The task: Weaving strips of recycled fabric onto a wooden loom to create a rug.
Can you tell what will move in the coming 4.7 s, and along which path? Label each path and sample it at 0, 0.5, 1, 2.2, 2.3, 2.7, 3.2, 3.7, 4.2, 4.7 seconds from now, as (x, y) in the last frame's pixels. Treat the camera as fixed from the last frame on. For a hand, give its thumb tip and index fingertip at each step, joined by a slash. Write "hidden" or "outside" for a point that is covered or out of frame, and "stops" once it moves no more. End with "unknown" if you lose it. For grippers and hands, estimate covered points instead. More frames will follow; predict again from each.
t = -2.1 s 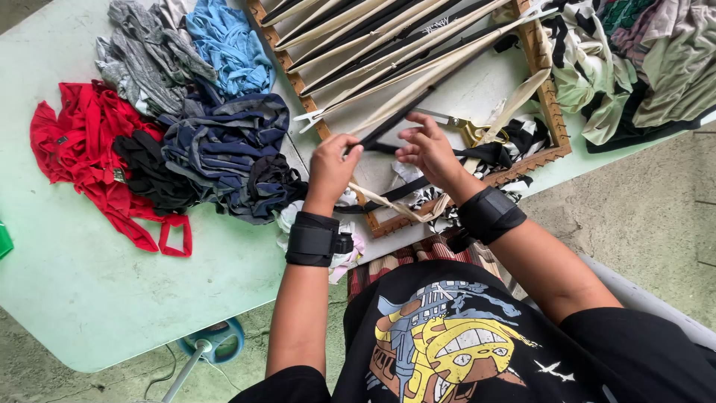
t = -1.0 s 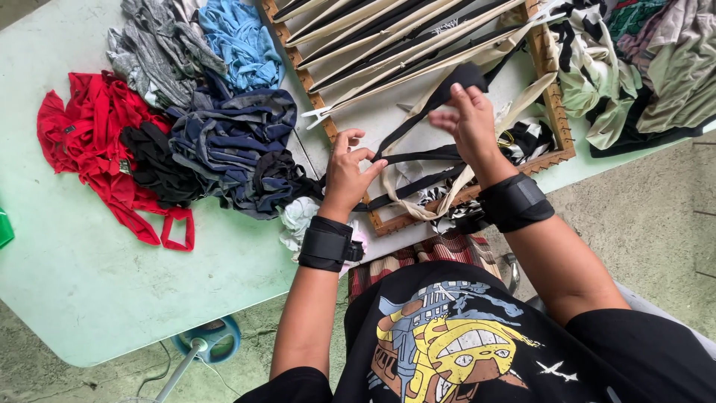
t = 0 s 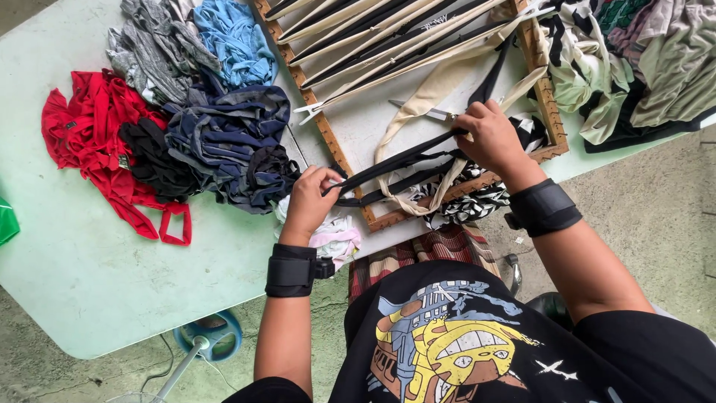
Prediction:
black fabric strip: (397, 160) (398, 159) (445, 118) (362, 167) (354, 168) (411, 137) (403, 161) (348, 184) (353, 147) (337, 147)
cream fabric strip: (392, 134) (391, 137) (410, 124) (363, 122) (371, 115) (384, 124) (379, 125) (367, 123) (353, 133) (346, 132)
left hand: (337, 188)/(337, 180) (374, 177)/(372, 168) (391, 138)/(387, 136) (322, 151)/(333, 161) (326, 153)/(337, 158) (338, 156)/(346, 160) (343, 150)/(343, 148) (338, 155)/(337, 134) (332, 160)/(335, 168) (321, 152)/(332, 150)
right hand: (459, 139)/(455, 127) (414, 157)/(403, 146) (411, 159)/(406, 154) (358, 146)/(356, 142) (353, 146)/(349, 138) (340, 166)/(340, 154) (416, 149)/(394, 152) (351, 162)/(353, 153) (368, 151)/(363, 125) (360, 149)/(358, 138)

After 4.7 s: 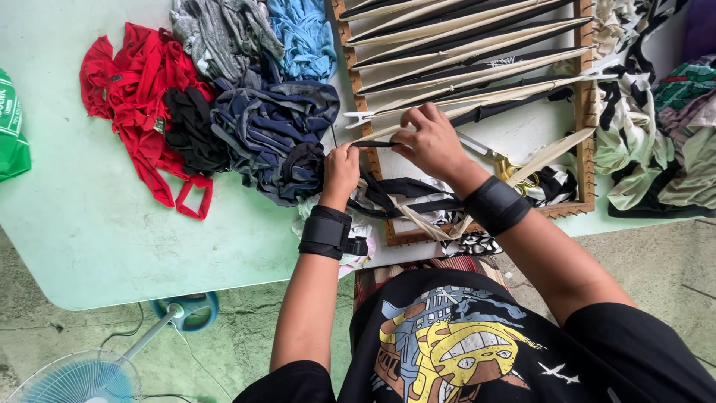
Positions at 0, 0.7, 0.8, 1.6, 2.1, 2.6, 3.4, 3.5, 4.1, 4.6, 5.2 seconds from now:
black fabric strip: (376, 144) (365, 150) (363, 150) (364, 142) (364, 150) (382, 155) (380, 148) (378, 143) (375, 148) (382, 147) (384, 157)
cream fabric strip: (386, 132) (424, 128) (426, 126) (431, 123) (435, 123) (430, 123) (430, 120) (386, 168) (381, 177) (381, 178) (378, 183)
white clothespin: (359, 118) (359, 118) (359, 118) (359, 118) (359, 118) (359, 118) (359, 118) (360, 122) (348, 140) (369, 149) (356, 134)
left hand: (353, 146)/(362, 146) (354, 151)/(355, 149) (363, 151)/(359, 153) (361, 145)/(355, 144) (354, 154)/(354, 150) (388, 165)/(384, 166) (377, 160)/(377, 161) (360, 143)/(360, 137) (342, 146)/(343, 135) (354, 148)/(358, 150) (351, 200)/(353, 198)
right hand: (395, 151)/(396, 141) (378, 156)/(377, 148) (378, 153)/(377, 146) (381, 146)/(377, 139) (377, 152)/(372, 144) (380, 151)/(374, 146) (384, 150)/(384, 142) (386, 148)/(383, 130) (383, 148)/(377, 141) (380, 148)/(377, 141) (388, 174)/(391, 148)

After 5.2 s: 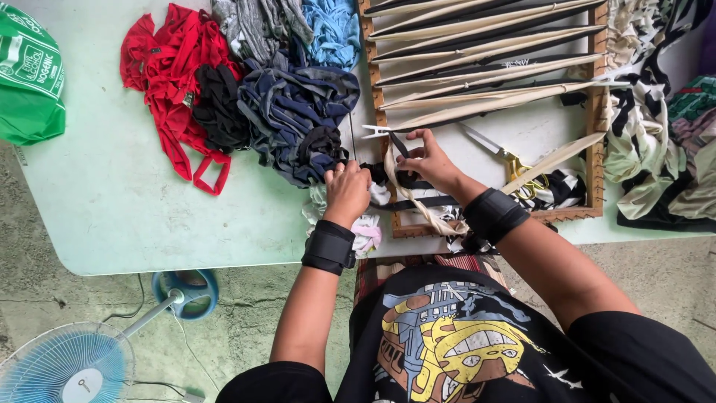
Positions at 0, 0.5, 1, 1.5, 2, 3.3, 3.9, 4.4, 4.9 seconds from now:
black fabric strip: (401, 147) (406, 146) (426, 174) (441, 185) (502, 193) (553, 148) (553, 124) (516, 138) (495, 116)
cream fabric strip: (392, 174) (411, 171) (417, 189) (439, 206) (494, 178) (538, 133) (564, 134) (491, 156) (491, 156)
wooden frame loom: (487, 95) (487, 95) (487, 95) (487, 95) (487, 95) (487, 95) (487, 95) (488, 81) (481, 56)
left hand: (364, 188)/(366, 186) (360, 205)/(373, 176) (351, 196)/(354, 173) (405, 207)/(420, 186) (434, 174)/(430, 169) (605, 182)/(595, 168) (553, 174)/(548, 162) (391, 158)/(368, 152) (370, 134)/(362, 131)
right hand: (402, 165)/(408, 140) (412, 175)/(407, 170) (457, 210)/(454, 189) (473, 226)/(472, 224) (575, 191)/(577, 177) (613, 152)/(622, 141) (673, 146)/(655, 152) (593, 131)/(608, 124) (583, 115)/(603, 107)

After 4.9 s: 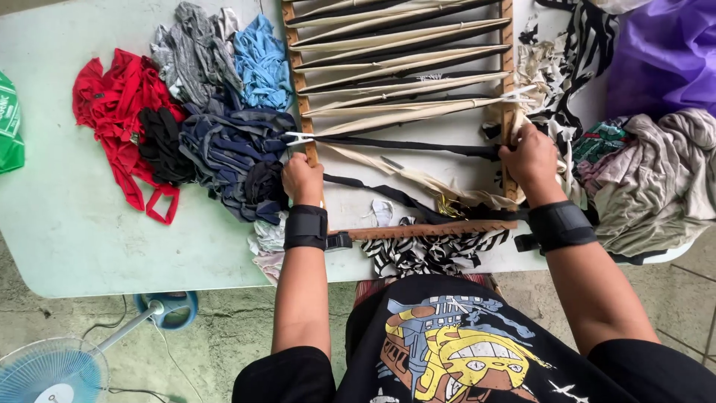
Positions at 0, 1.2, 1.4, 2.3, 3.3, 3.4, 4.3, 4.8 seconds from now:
black fabric strip: (431, 148) (426, 154) (431, 145) (440, 120) (419, 125) (417, 121) (404, 150) (420, 168)
cream fabric strip: (425, 180) (419, 170) (420, 174) (436, 150) (395, 125) (392, 121) (398, 157) (414, 174)
gold-handled scissors: (439, 196) (439, 196) (439, 196) (439, 196) (429, 183) (431, 180) (545, 107) (545, 78)
left hand: (317, 165)/(309, 162) (352, 145)/(351, 148) (354, 145)/(352, 145) (427, 117)/(442, 119) (376, 101)/(389, 108) (368, 95)/(382, 103) (427, 166)/(421, 166) (443, 187)/(437, 189)
right hand: (504, 148)/(521, 141) (479, 176)/(475, 157) (494, 160)/(499, 157) (467, 185)/(468, 172) (431, 192)/(438, 178) (435, 191)/(436, 175) (532, 120)/(552, 104) (543, 86)/(551, 78)

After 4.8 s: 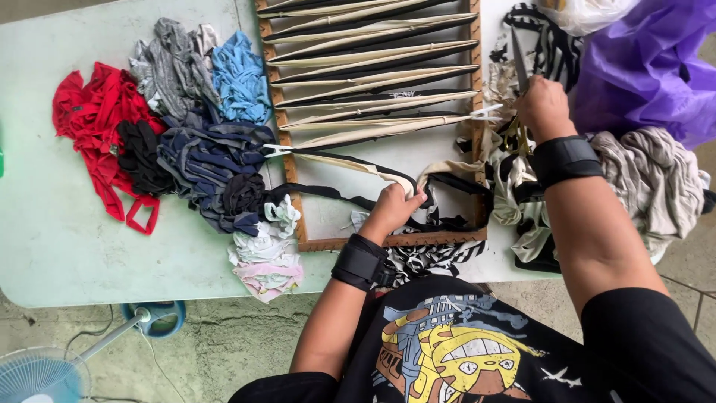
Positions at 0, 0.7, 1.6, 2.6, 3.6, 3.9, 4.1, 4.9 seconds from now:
black fabric strip: (403, 177) (381, 131) (438, 146) (407, 153) (434, 160) (418, 156) (412, 151) (406, 141)
cream fabric strip: (399, 182) (414, 156) (432, 158) (410, 184) (409, 163) (412, 162) (411, 160) (428, 147)
left hand: (424, 196)/(420, 198) (399, 138)/(406, 138) (400, 150)/(404, 159) (430, 187)/(435, 189) (440, 157)/(444, 173) (447, 157)/(447, 177) (448, 155)/(454, 175) (446, 149)/(449, 135)
right hand: (522, 97)/(530, 90) (428, 189)/(419, 149) (654, 133)/(636, 134) (441, 160)/(442, 147) (501, 166)/(501, 160) (462, 173)/(451, 146) (474, 153)/(467, 135) (484, 141)/(482, 142)

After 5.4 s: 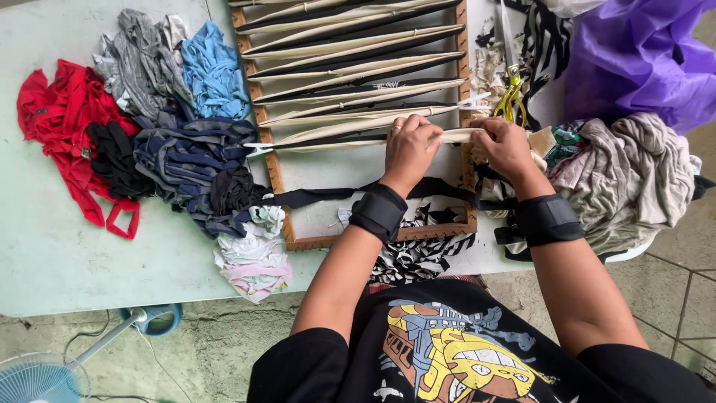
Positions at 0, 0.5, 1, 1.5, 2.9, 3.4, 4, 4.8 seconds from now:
black fabric strip: (375, 139) (381, 145) (382, 141) (383, 142) (385, 143) (388, 145) (385, 145) (390, 139)
cream fabric strip: (450, 135) (464, 143) (464, 137) (470, 134) (469, 135) (474, 138) (492, 141) (490, 141)
left hand: (439, 137)/(440, 130) (463, 150)/(456, 142) (461, 136)/(459, 136) (461, 138)/(459, 137) (462, 136)/(462, 128) (463, 135)/(459, 135) (463, 141)/(463, 139) (468, 133)/(468, 138)
right hand: (475, 132)/(474, 127) (483, 141)/(468, 130) (474, 143)/(472, 144) (479, 134)/(482, 135) (472, 137)/(486, 143) (473, 139)/(487, 144) (460, 148)/(469, 151) (481, 158)/(476, 155)

